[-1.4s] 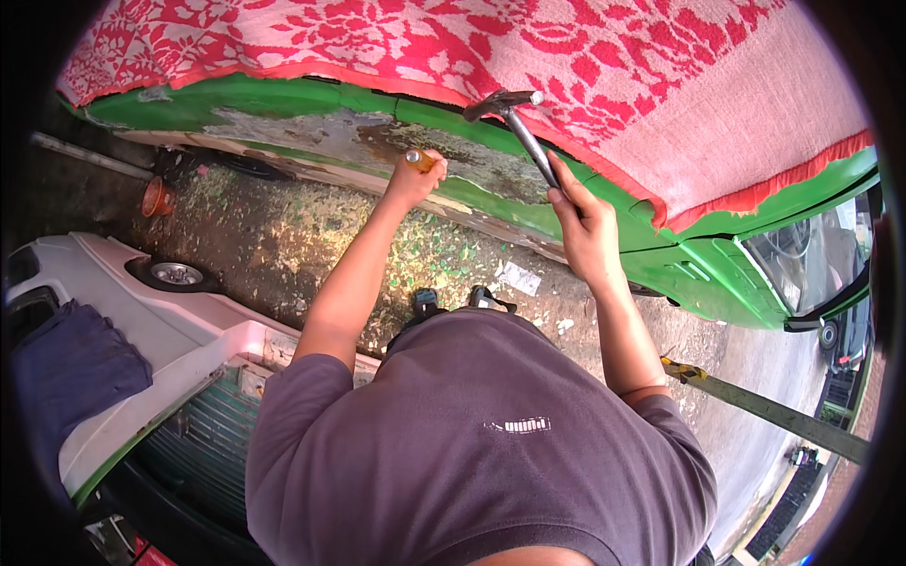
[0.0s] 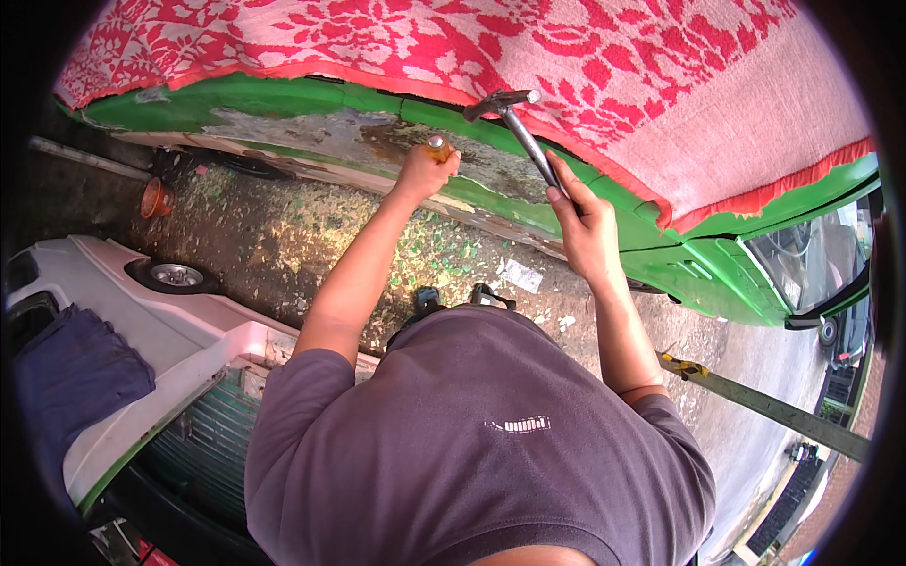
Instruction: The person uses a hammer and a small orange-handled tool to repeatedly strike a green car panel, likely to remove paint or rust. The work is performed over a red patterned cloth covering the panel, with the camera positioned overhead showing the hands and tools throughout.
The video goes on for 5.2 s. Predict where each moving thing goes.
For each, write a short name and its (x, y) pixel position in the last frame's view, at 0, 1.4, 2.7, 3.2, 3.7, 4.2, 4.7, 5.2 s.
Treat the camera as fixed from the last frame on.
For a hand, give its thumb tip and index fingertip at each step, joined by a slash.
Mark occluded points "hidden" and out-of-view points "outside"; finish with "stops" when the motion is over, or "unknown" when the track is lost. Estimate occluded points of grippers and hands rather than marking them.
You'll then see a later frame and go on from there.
metal hammer: (529, 143) (523, 143) (497, 154) (525, 140) (501, 157) (520, 162) (503, 175) (521, 155)
orange-handled chisel: (440, 151) (419, 151) (452, 152) stops
left hand: (460, 153)/(456, 162) (441, 152)/(441, 165) (470, 154)/(462, 167) (472, 164)/(465, 167) stops
right hand: (550, 193)/(550, 159) (553, 194)/(548, 162) (538, 205)/(523, 167) (545, 199)/(539, 158) (539, 206)/(528, 168) (541, 210)/(534, 172) (536, 222)/(530, 187) (546, 202)/(542, 161)

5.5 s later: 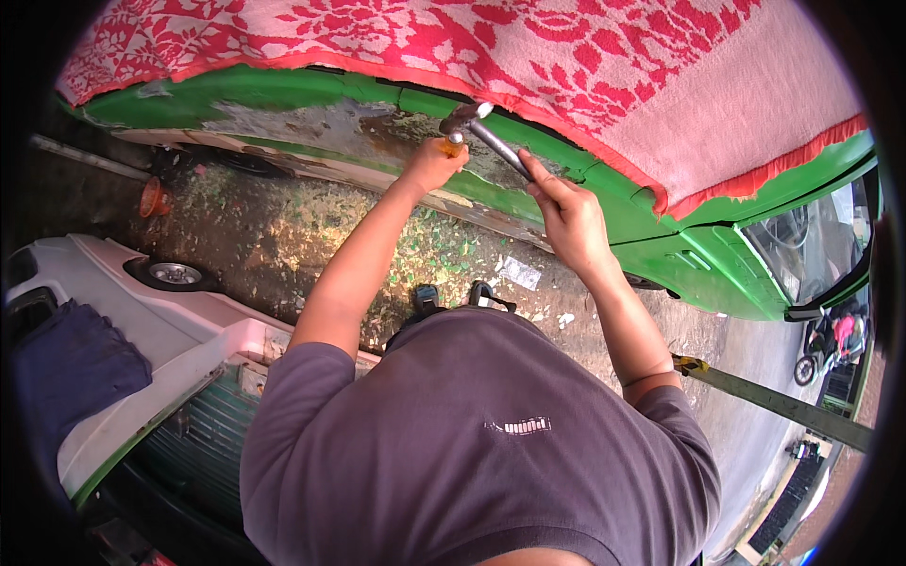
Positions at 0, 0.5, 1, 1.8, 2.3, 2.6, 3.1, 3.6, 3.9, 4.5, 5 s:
metal hammer: (498, 147) (531, 135) (526, 145) (517, 159) (513, 165) (509, 171) (529, 174) (552, 165) (561, 171) (542, 183) (539, 195)
orange-handled chisel: (450, 147) (448, 140) (456, 144) (455, 146) (463, 151) (465, 152) (460, 151) (418, 140) (402, 140) (421, 145) (427, 146)
left hand: (467, 151)/(464, 155) (467, 147)/(461, 156) (471, 147)/(466, 155) (471, 152)/(464, 159) (475, 155)/(464, 165) (479, 159)/(470, 161) (473, 158)/(464, 164) (442, 140)/(437, 155) (432, 141)/(426, 153) (447, 146)/(439, 159) (453, 148)/(446, 156)
right hand: (533, 190)/(522, 153) (540, 182)/(533, 144) (550, 188)/(545, 154) (534, 205)/(534, 168) (527, 215)/(531, 177) (524, 224)/(522, 186) (537, 224)/(547, 188) (554, 215)/(563, 181) (561, 219)/(570, 188) (537, 232)/(550, 203) (529, 243)/(546, 216)

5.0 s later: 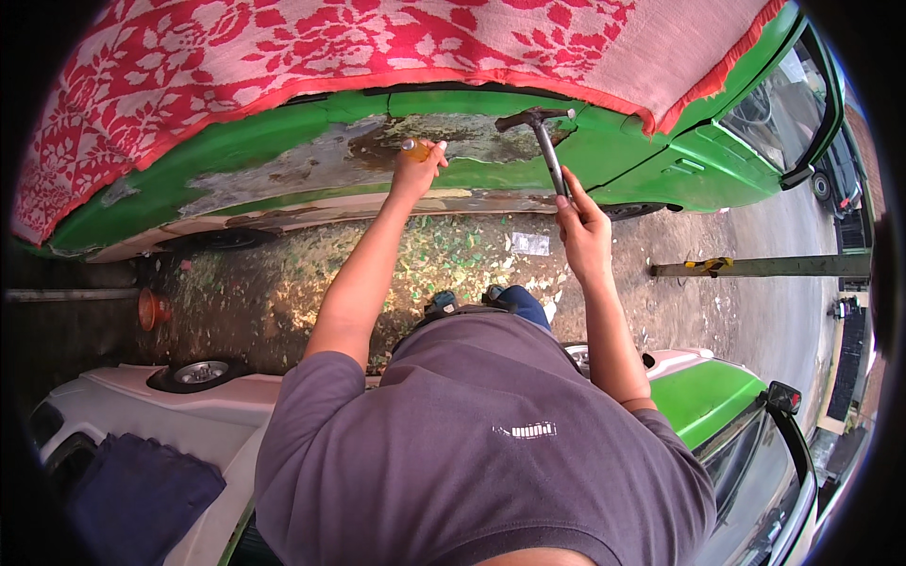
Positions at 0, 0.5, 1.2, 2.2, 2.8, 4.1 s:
metal hammer: (551, 156) (555, 145) (545, 141) (538, 124) (522, 135) (498, 133)
orange-handled chisel: (419, 151) (417, 147) (419, 145) (432, 143) (426, 146) (443, 144)
left hand: (445, 144)/(440, 155) (441, 140)/(439, 154) (444, 137)/(440, 154) (451, 141)/(446, 153) (448, 141)/(443, 156) (463, 141)/(451, 155)
right hand: (559, 202)/(563, 173) (567, 189)/(570, 159) (560, 187)/(561, 157) (542, 145)/(547, 171) (525, 162)/(517, 159) (521, 151)/(540, 165)

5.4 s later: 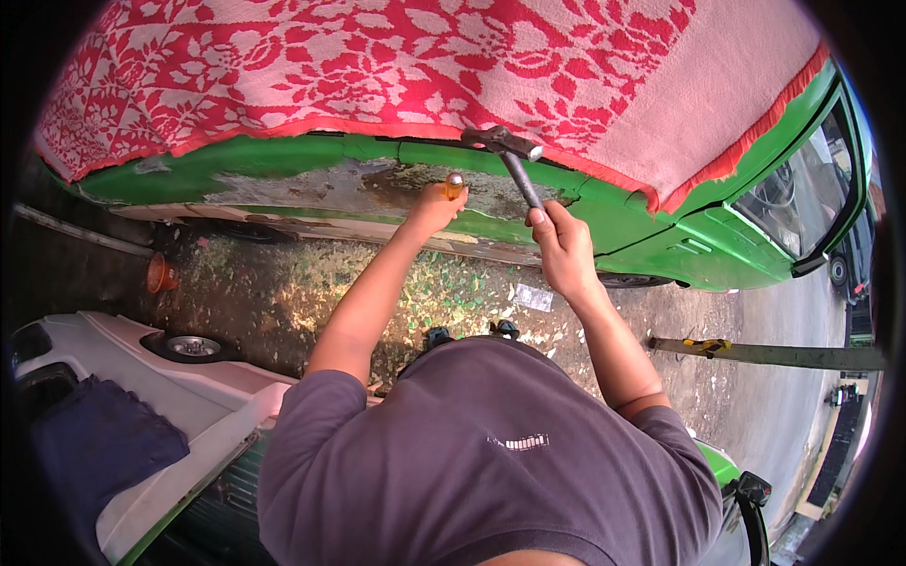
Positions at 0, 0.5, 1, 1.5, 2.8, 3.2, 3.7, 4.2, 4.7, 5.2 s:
metal hammer: (521, 178) (502, 211) (511, 206) (534, 199) (546, 180) (522, 182) (530, 183) (535, 189) (534, 194) (548, 197)
orange-handled chisel: (453, 190) (455, 198) (458, 200) (456, 199) (408, 203) (442, 196) (449, 195) (407, 201) (430, 193) (445, 188)
left hand: (467, 192)/(461, 204) (470, 197)/(463, 210) (469, 202)/(464, 212) (469, 200)/(461, 211) (435, 198)/(437, 212) (458, 196)/(453, 210) (462, 199)/(456, 209) (431, 196)/(432, 212) (455, 190)/(453, 206) (470, 190)/(465, 206)
right hand: (528, 213)/(536, 229) (519, 232)/(533, 241) (524, 227)/(528, 234) (536, 224)/(537, 234) (557, 206)/(555, 229) (543, 211)/(542, 221) (538, 215)/(539, 224) (549, 216)/(549, 232) (551, 221)/(550, 238) (562, 223)/(559, 240)

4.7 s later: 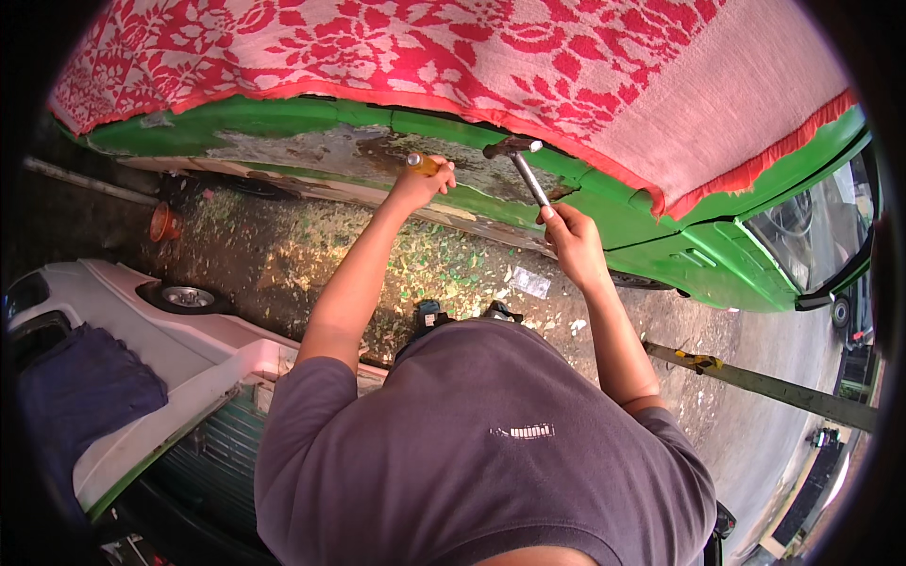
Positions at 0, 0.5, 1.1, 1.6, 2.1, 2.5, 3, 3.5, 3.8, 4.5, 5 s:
metal hammer: (531, 178) (546, 183) (567, 196) (607, 207) (604, 208) (606, 213) (606, 217) (584, 224) (587, 226) (611, 217) (601, 238)
orange-handled chisel: (426, 166) (442, 161) (494, 169) (503, 228) (509, 222) (511, 213) (514, 199) (521, 190) (522, 191) (507, 218) (512, 199)
left hand: (453, 165)/(449, 181) (468, 166)/(461, 182) (497, 183)/(488, 182) (490, 219)/(493, 210) (494, 218)/(496, 210) (497, 210)/(494, 204) (503, 200)/(498, 196) (514, 192)/(505, 190) (513, 192)/(504, 190) (503, 210)/(499, 209) (503, 196)/(496, 196)
right hand: (544, 209)/(542, 226) (556, 213)/(552, 230) (574, 228)/(567, 227) (611, 235)/(596, 240) (610, 236)/(595, 243) (611, 242)/(598, 250) (612, 245)/(598, 254) (601, 248)/(590, 264) (601, 249)/(592, 263) (612, 241)/(601, 256) (593, 258)/(588, 271)

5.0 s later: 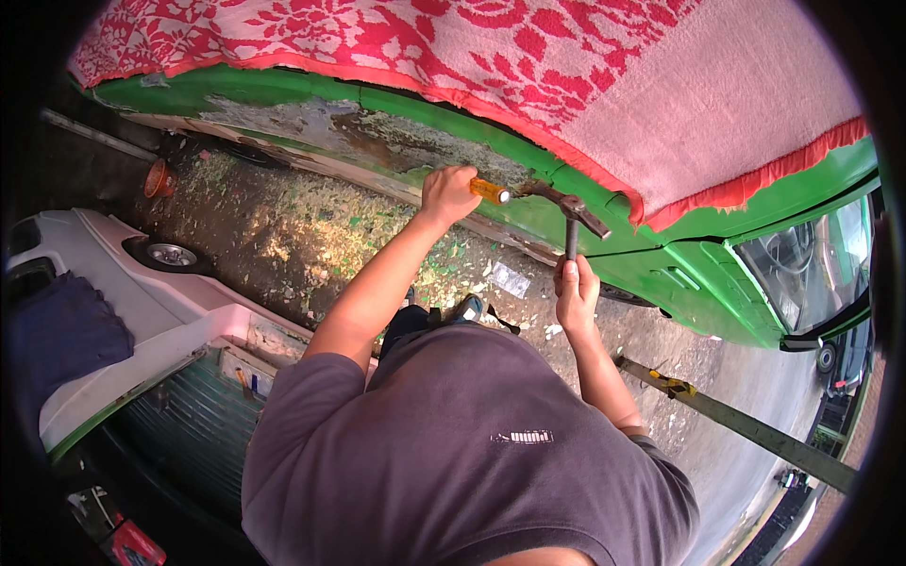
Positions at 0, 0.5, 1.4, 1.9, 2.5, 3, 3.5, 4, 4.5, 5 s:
metal hammer: (572, 241) (571, 233) (572, 225) (555, 216) (530, 212) (460, 163) (480, 154) (506, 143) (486, 139) (474, 146)
orange-handled chisel: (486, 190) (466, 211) (449, 214) (394, 154) (408, 147) (431, 144) (406, 181) (407, 157) (420, 147) (421, 145)
left hand: (476, 185)/(469, 185) (460, 206)/(452, 199) (455, 196)/(446, 197) (418, 157)/(414, 167) (428, 153)/(421, 163) (446, 154)/(440, 160) (421, 180)/(414, 187) (429, 159)/(420, 168) (437, 153)/(430, 162) (439, 152)/(433, 162)
right hand: (560, 261)/(554, 273) (567, 253)/(559, 273) (569, 246)/(559, 263) (550, 241)/(540, 259) (523, 236)/(516, 255) (472, 198)/(483, 198) (483, 192)/(489, 194) (508, 184)/(505, 193) (490, 182)/(488, 185) (477, 188)/(473, 192)

